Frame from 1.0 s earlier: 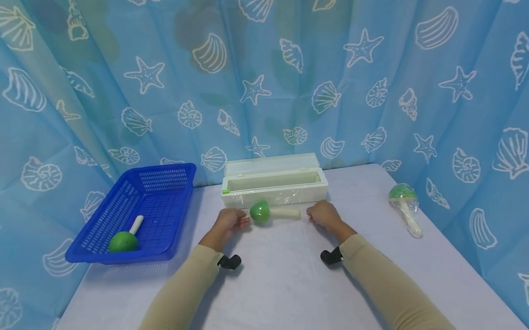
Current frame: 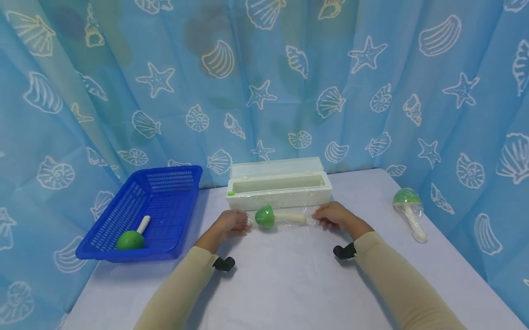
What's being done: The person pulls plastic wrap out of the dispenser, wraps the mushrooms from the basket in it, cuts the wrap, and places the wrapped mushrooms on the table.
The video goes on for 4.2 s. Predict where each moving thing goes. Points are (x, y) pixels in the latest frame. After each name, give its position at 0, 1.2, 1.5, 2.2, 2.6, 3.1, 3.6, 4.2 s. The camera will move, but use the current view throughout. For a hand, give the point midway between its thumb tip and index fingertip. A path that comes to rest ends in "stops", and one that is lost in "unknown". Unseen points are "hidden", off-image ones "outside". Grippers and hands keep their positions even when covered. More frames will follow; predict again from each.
sheet of clear plastic wrap: (283, 213) (277, 201) stops
left hand: (252, 215) (244, 189) (244, 191) stops
right hand: (316, 214) (269, 187) (259, 187) (240, 191) (237, 194) (239, 192) (241, 193) (259, 190)

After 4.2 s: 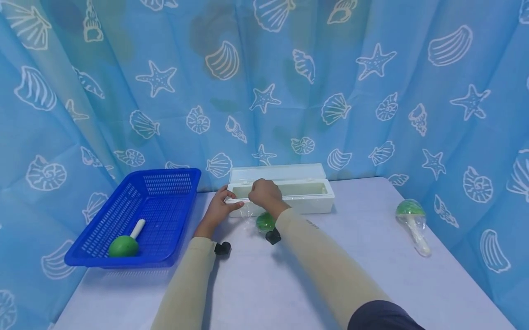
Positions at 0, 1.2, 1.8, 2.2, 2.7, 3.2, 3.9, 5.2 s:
green-capped toy mushroom with white stem: (269, 223) (269, 223) (269, 223) (269, 223) (269, 223) (269, 223) (285, 227) (281, 224)
sheet of clear plastic wrap: (291, 214) (291, 214) (291, 214) (295, 216) (289, 214) (287, 225) (287, 225) (282, 225)
left hand: (244, 200) (246, 200) (250, 203) (250, 205) (251, 205) (250, 209) (265, 213) (268, 208)
right hand: (260, 196) (326, 193) (318, 196) (318, 197) (312, 199) (302, 207) (303, 224) (291, 223)

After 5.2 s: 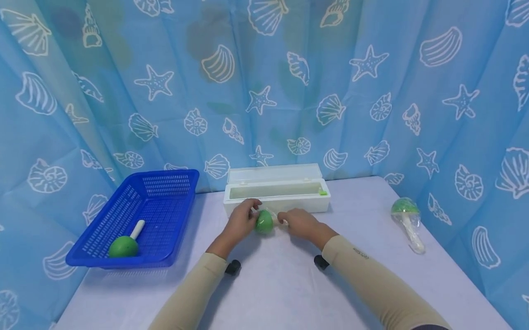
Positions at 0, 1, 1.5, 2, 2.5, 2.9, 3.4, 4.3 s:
green-capped toy mushroom with white stem: (271, 221) (271, 218) (272, 218) (267, 213) (262, 213) (263, 215) (266, 208) (264, 212)
sheet of clear plastic wrap: (273, 222) (273, 219) (274, 219) (271, 213) (264, 213) (264, 216) (265, 209) (264, 213)
left hand: (265, 208) (264, 217) (265, 219) (260, 206) (252, 201) (254, 205) (255, 192) (265, 191)
right hand: (288, 222) (292, 226) (297, 216) (288, 211) (282, 212) (286, 212) (285, 215) (281, 216)

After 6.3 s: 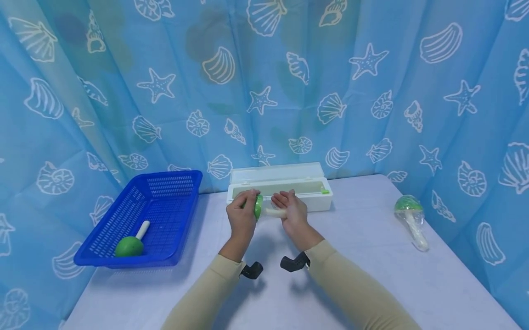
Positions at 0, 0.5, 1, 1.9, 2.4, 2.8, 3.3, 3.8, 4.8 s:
green-capped toy mushroom with white stem: (265, 210) (253, 205) (248, 210) (349, 193) (382, 210) stops
sheet of clear plastic wrap: (267, 210) (255, 206) (250, 211) (349, 193) (382, 210) stops
small green slide cutter: (325, 192) (325, 192) (325, 192) (325, 192) (325, 192) (325, 192) (325, 192) (323, 191) (270, 196)
left hand: (260, 190) (248, 183) (242, 188) (232, 194) (233, 200) (232, 198) (233, 195) (235, 196) (238, 198)
right hand: (289, 189) (277, 197) (271, 215) (360, 207) (391, 222) (396, 224) (339, 194) (327, 190) (278, 197)

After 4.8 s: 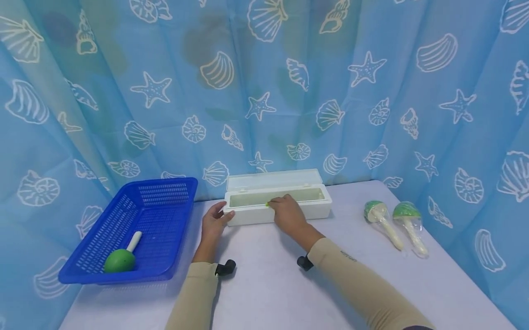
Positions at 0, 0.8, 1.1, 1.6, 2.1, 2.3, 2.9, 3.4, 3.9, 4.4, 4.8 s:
small green slide cutter: (269, 204) (228, 208) stops
left hand: (235, 206) (235, 206) (231, 206) (234, 208) (240, 200) (251, 200) (251, 196) (248, 195) (248, 185) (247, 183) (245, 182)
right hand: (277, 204) (242, 220) (277, 228) (325, 213) (323, 196) (317, 195) (312, 190) (316, 190) (319, 183) (320, 177) (319, 173)

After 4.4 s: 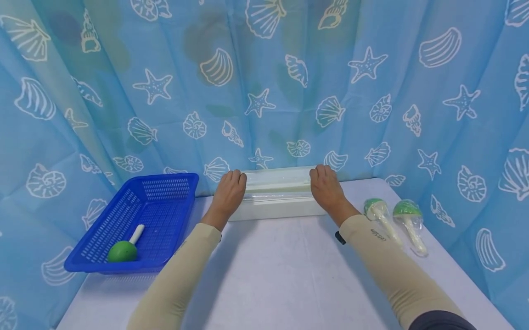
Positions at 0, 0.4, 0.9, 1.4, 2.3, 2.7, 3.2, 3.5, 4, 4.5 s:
sheet of clear plastic wrap: (279, 185) (277, 183) (277, 181) (279, 180) (278, 185) (277, 176) (275, 173) (275, 172) (272, 169) (271, 167)
left hand: (246, 179) (244, 178) (243, 177) (242, 176) (244, 177) (240, 170) (239, 161) (240, 159) (235, 154) (233, 150)
right hand: (319, 174) (318, 170) (321, 172) (324, 169) (321, 175) (321, 161) (318, 161) (315, 160) (315, 154) (316, 150)

